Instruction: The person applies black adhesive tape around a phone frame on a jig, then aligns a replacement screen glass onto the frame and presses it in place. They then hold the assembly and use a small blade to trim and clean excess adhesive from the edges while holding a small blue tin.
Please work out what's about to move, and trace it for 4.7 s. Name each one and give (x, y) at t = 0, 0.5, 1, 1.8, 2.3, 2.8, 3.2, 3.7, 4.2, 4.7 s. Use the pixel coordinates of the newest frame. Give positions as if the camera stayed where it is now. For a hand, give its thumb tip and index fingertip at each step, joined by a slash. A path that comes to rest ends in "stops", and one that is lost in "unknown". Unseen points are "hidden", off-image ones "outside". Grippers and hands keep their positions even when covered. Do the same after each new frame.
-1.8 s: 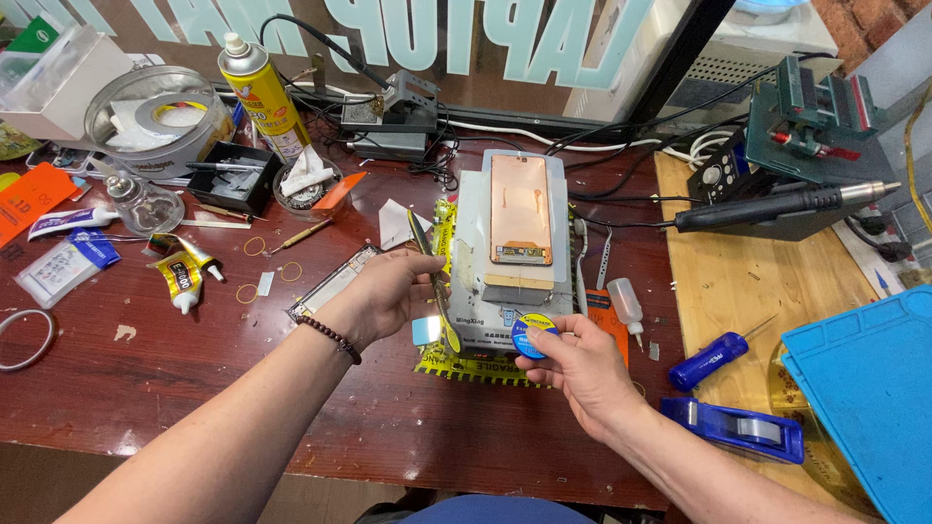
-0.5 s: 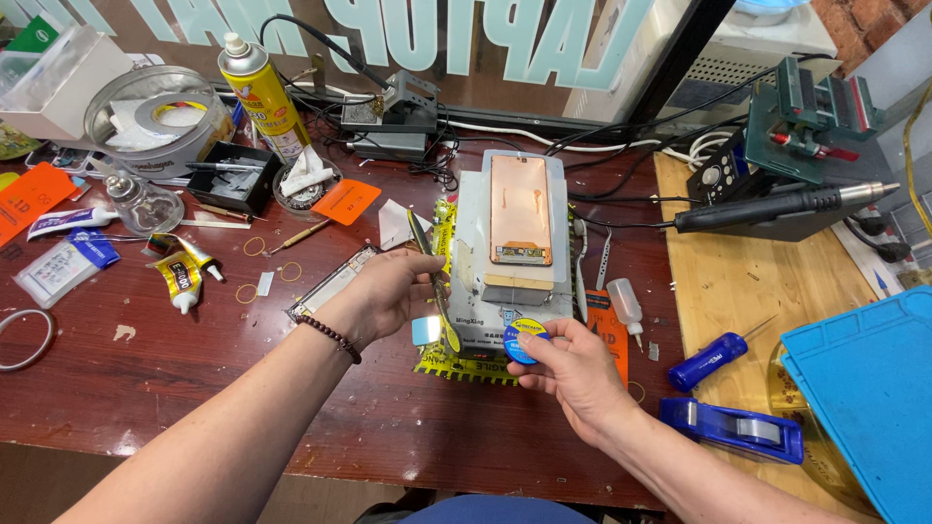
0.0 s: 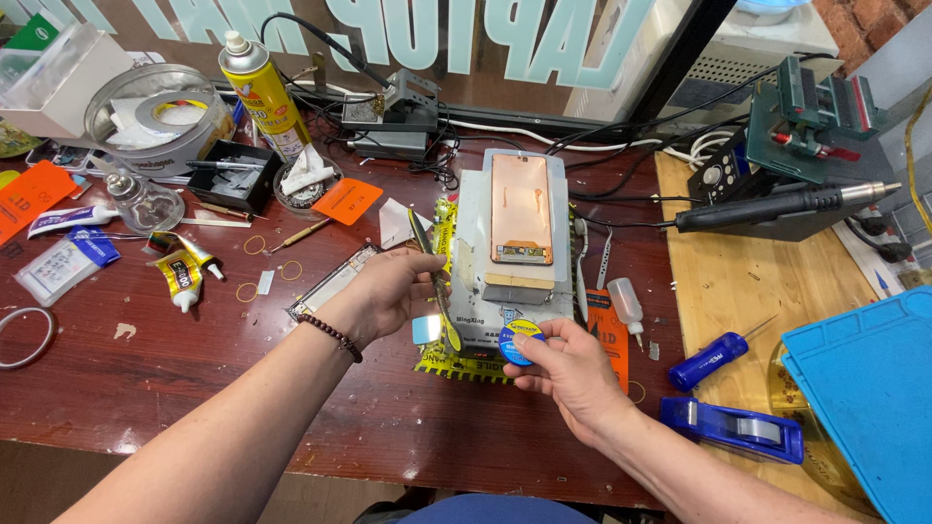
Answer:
small round blue and yellow tin: (521, 342) (515, 343) (521, 346) (520, 373) (522, 374) (528, 375) (536, 372) (537, 367) (532, 359) (529, 356)
slim dark metal hand tool: (434, 279) (433, 279) (435, 280) (431, 282) (427, 269) (433, 261) (436, 261) (431, 261) (422, 264) (413, 271)
left hand: (442, 260)/(435, 265) (440, 260)/(435, 265) (441, 260)/(436, 264) (440, 260)/(437, 268) (440, 249)/(444, 258) (435, 239)/(456, 251) (444, 231)/(453, 244) (441, 233)/(445, 246) (433, 237)/(436, 249) (427, 239)/(429, 252)
right hand: (522, 338)/(525, 335) (514, 340)/(519, 337) (521, 343)/(515, 327) (517, 359)/(516, 354) (517, 358)/(518, 354) (524, 360)/(525, 354) (532, 359)/(534, 354) (533, 351)/(536, 346) (529, 344)/(530, 339) (527, 342)/(527, 337)

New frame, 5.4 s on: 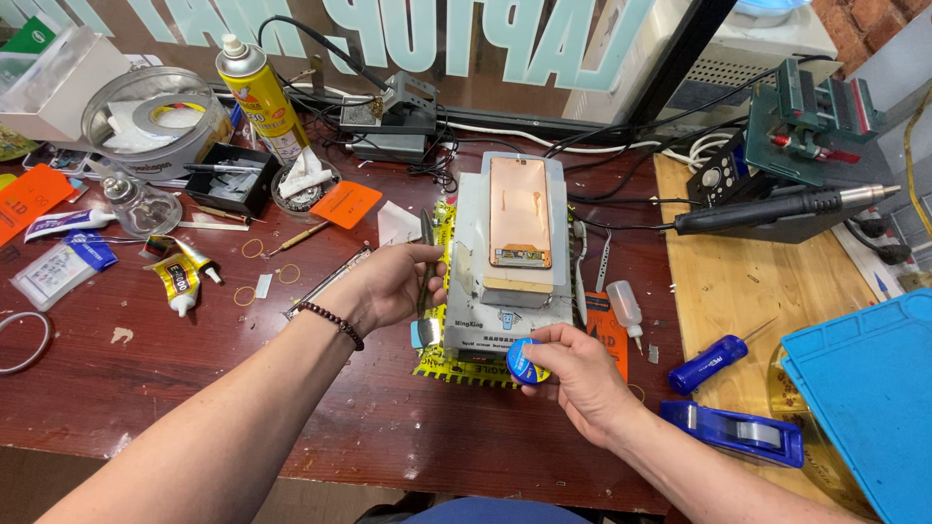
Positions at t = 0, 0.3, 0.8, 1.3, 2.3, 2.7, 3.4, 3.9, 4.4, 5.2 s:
small round blue and yellow tin: (529, 361) (524, 362) (519, 363) (519, 363) (532, 358) (557, 331) (572, 298) (565, 299) (496, 283) (553, 321)
slim dark metal hand tool: (425, 277) (424, 274) (424, 278) (428, 274) (410, 272) (421, 261) (417, 268) (415, 266) (417, 268) (460, 278)
left hand: (441, 248)/(444, 261) (429, 239)/(440, 253) (433, 241)/(441, 257) (437, 246)/(444, 263) (422, 239)/(431, 251) (427, 228)/(431, 245) (418, 232)/(427, 246) (416, 237)/(419, 250) (435, 245)/(442, 258) (478, 260)/(459, 263)
right hand: (527, 346)/(527, 341) (523, 346)/(523, 341) (518, 350)/(503, 337) (520, 349)/(507, 341) (535, 344)/(523, 333) (553, 315)/(544, 306) (563, 285)/(556, 277) (556, 282)/(550, 274) (510, 290)/(520, 280) (561, 328)/(580, 320)

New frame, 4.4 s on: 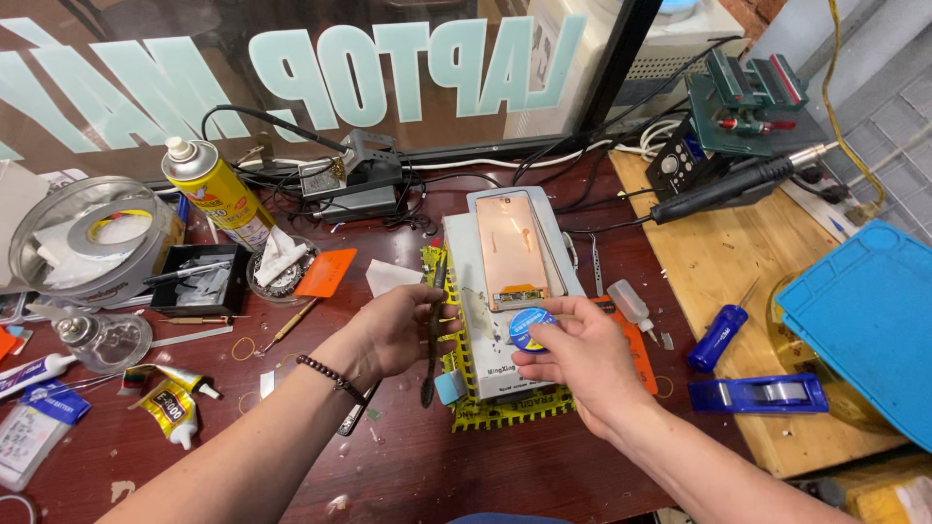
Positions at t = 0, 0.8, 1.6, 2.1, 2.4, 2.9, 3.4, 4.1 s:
small round blue and yellow tin: (532, 330) (582, 344) (619, 350) stops
slim dark metal hand tool: (434, 327) (478, 325) (486, 348) stops
phone display panel with copper back and black front: (511, 252) (511, 252) (515, 245) (518, 236) (519, 235) (495, 242) (471, 249) (446, 259)
left hand: (437, 295)/(447, 306) (483, 298)/(464, 306) (522, 254)/(471, 238) (534, 256)/(477, 223) (534, 249)/(472, 218) (506, 229)/(465, 227) (449, 234)/(455, 242) (393, 234)/(448, 234)
right hand: (534, 326)/(537, 311) (581, 343)/(595, 330) (547, 259)/(555, 243) (535, 266)/(549, 241) (537, 264)/(549, 240) (550, 253)/(548, 238) (562, 249)/(563, 239) (566, 254)/(565, 243)

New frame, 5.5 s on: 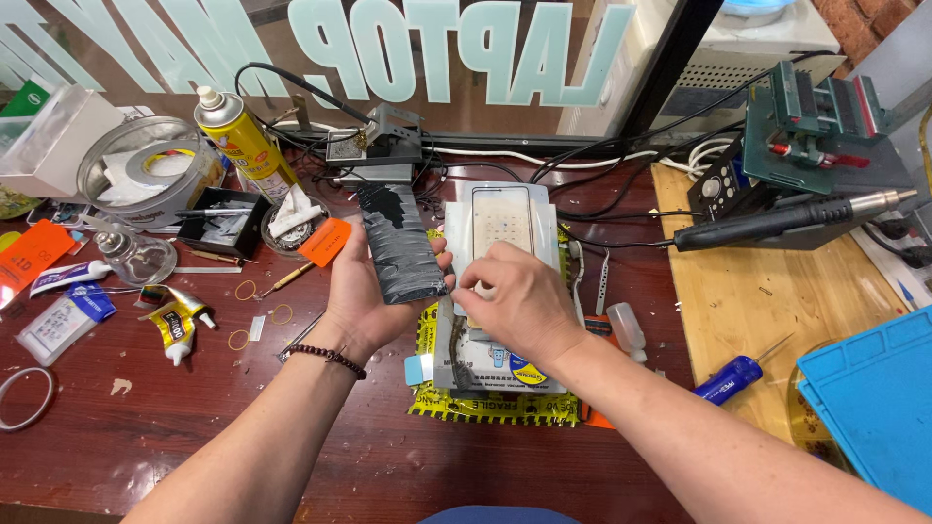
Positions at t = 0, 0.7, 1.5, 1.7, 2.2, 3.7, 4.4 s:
small round blue and yellow tin: (529, 368) (529, 368) (529, 368) (529, 368) (529, 368) (515, 366) (415, 247)
phone display panel with copper back and black front: (399, 242) (406, 233) (430, 239) (431, 238) (432, 240) (349, 229) (306, 233)
left hand: (357, 219)/(422, 223) (364, 211)/(429, 228) (403, 212)/(455, 250) (407, 208)/(456, 250) (406, 210)/(454, 255) (300, 201)/(371, 212) (254, 204)/(332, 215)
right hand: (458, 297)/(467, 289) (450, 302)/(457, 306) (452, 293)/(454, 294) (454, 290)/(456, 289) (462, 279)/(467, 286) (513, 388)/(540, 350) (428, 268)/(437, 227)

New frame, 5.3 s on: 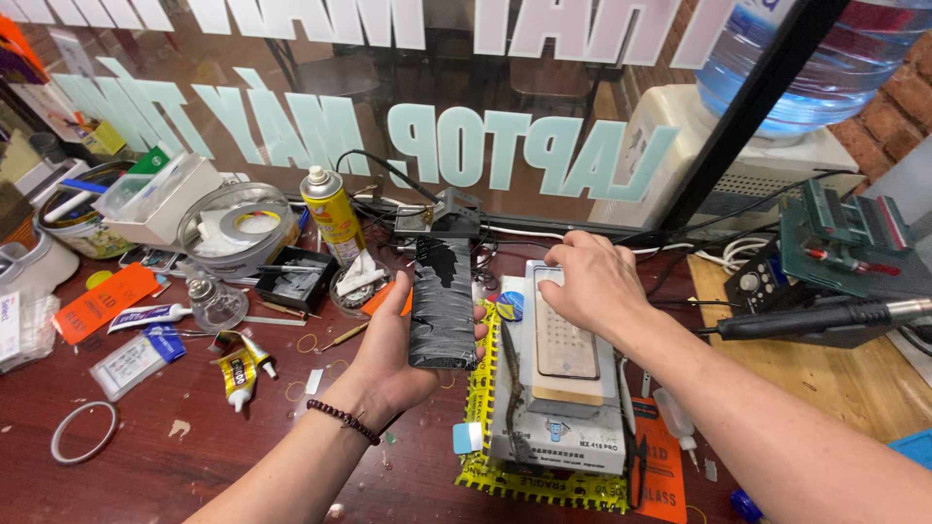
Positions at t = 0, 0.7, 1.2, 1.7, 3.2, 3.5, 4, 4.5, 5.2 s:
phone display panel with copper back and black front: (443, 300) (497, 308) (520, 301) (519, 303) (541, 334) (501, 328) (491, 323) (500, 331) (474, 326)
left hand: (399, 269)/(470, 289) (496, 301)/(531, 307) (526, 319)/(540, 315) (524, 322)/(542, 315) (511, 298)/(534, 308) (472, 303)/(483, 306) (469, 299)/(489, 301) (478, 309)/(492, 312) (455, 306)/(475, 309)
right hand: (548, 287)/(551, 267) (619, 323)/(619, 315) (587, 334)/(583, 321) (583, 352)/(575, 329) (575, 325)/(566, 307) (605, 325)/(605, 315) (634, 388)/(636, 417) (652, 428)/(601, 441) (634, 404)/(583, 432)

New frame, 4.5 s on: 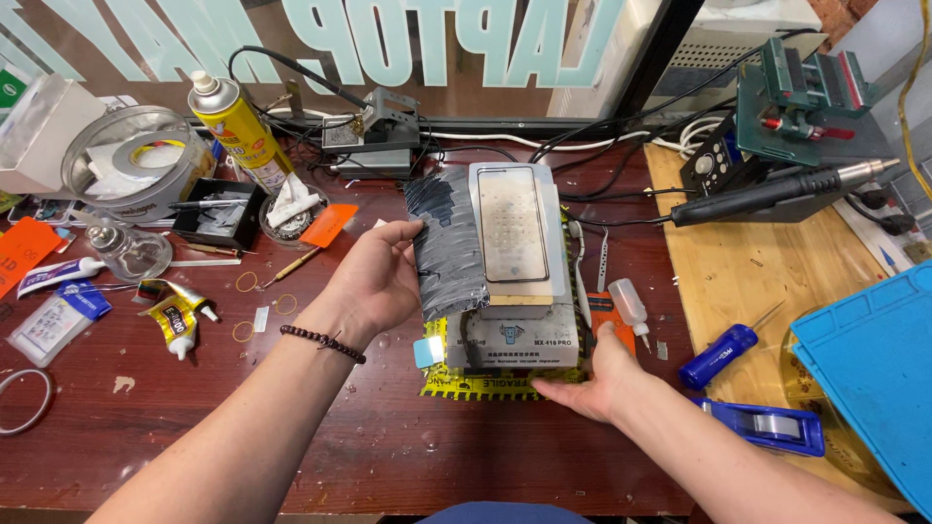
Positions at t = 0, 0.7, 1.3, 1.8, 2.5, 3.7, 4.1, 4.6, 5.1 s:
phone display panel with copper back and black front: (446, 243) (417, 241) (442, 240) (438, 236) (429, 237) (429, 239) (431, 237) (432, 240) (433, 245)
black-rimmed screen glass on clear film: (513, 224) (513, 224) (509, 221) (511, 218) (515, 199) (524, 218) (524, 219) (521, 212) (520, 206)
left hand: (419, 222)/(435, 223) (393, 222)/(416, 223) (420, 209)/(446, 216) (416, 208)/(442, 211) (404, 208)/(434, 211) (405, 211)/(434, 214) (407, 207)/(436, 211) (408, 211)/(437, 215) (409, 216)/(438, 219)
right hand: (607, 320)/(561, 339) (589, 300)/(543, 333) (558, 231)/(560, 240) (544, 230)/(547, 236) (550, 157)/(554, 163) (537, 184)/(548, 168) (537, 177)/(538, 178) (535, 159)/(531, 162) (534, 144)/(520, 154)

